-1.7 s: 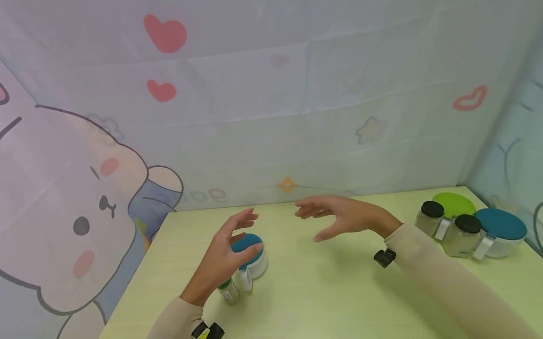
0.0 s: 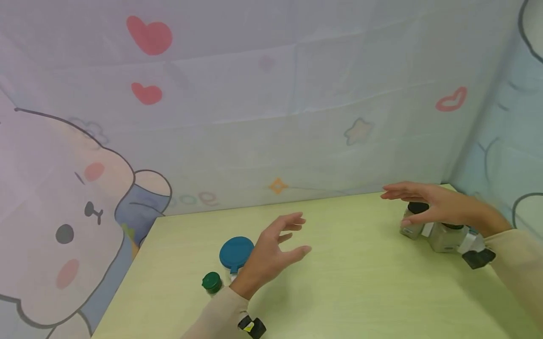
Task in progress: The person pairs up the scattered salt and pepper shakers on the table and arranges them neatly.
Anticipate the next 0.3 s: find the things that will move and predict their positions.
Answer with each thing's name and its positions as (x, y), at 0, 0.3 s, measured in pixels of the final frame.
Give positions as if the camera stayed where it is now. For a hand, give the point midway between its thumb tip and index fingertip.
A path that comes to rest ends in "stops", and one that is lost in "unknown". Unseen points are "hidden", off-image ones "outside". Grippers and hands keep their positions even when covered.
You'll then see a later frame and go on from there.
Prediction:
left hand: (303, 226) (314, 229)
right hand: (383, 202) (394, 199)

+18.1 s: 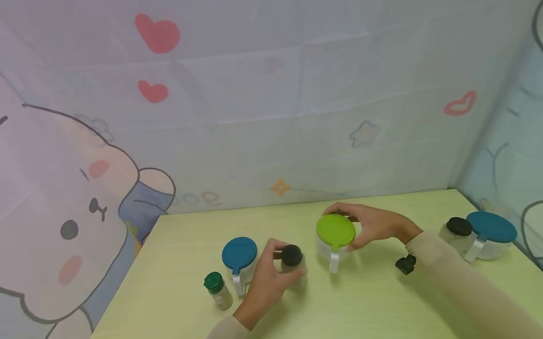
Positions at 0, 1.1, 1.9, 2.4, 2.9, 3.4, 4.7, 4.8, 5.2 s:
small black-lidded shaker: (293, 264) (285, 278) (284, 279) (284, 278) (285, 277) (285, 275) (285, 275) (285, 275) (287, 281)
white seasoning pot with lime green lid: (335, 238) (311, 248) (304, 248) (301, 248) (300, 247) stops
left hand: (295, 253) (289, 266) (289, 266) (289, 266) (289, 265) (289, 264) (289, 262) (290, 261) (291, 249)
right hand: (329, 229) (307, 237) (302, 236) (299, 236) (298, 236) (298, 235) (295, 234) (295, 233) (301, 229)

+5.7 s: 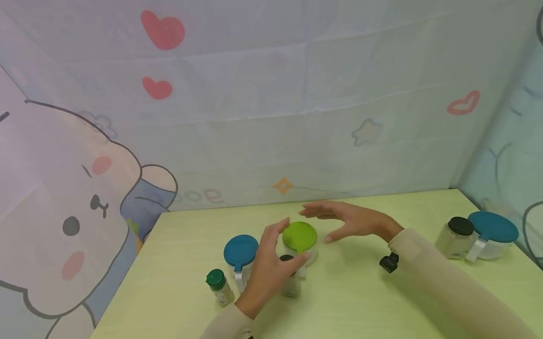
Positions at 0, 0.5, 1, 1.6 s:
left hand: (296, 230) (305, 224) (320, 222) (338, 223)
right hand: (310, 219) (329, 214) (352, 213) (383, 210)

